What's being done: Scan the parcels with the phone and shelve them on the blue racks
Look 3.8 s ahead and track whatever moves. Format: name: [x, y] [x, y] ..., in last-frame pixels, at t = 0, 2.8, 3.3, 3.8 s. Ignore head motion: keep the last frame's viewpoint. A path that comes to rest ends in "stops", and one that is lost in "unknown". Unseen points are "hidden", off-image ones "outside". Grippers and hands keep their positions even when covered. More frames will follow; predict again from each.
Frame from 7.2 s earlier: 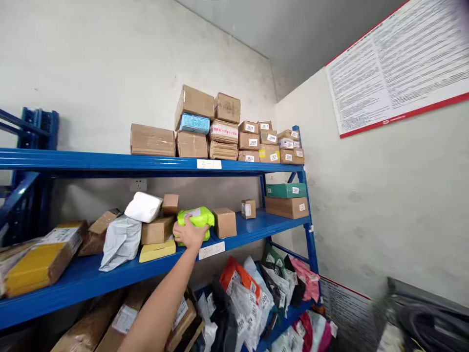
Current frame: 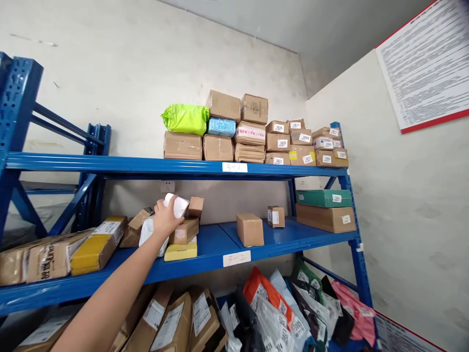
smartphone: hidden [221, 254] [222, 254] [233, 279]

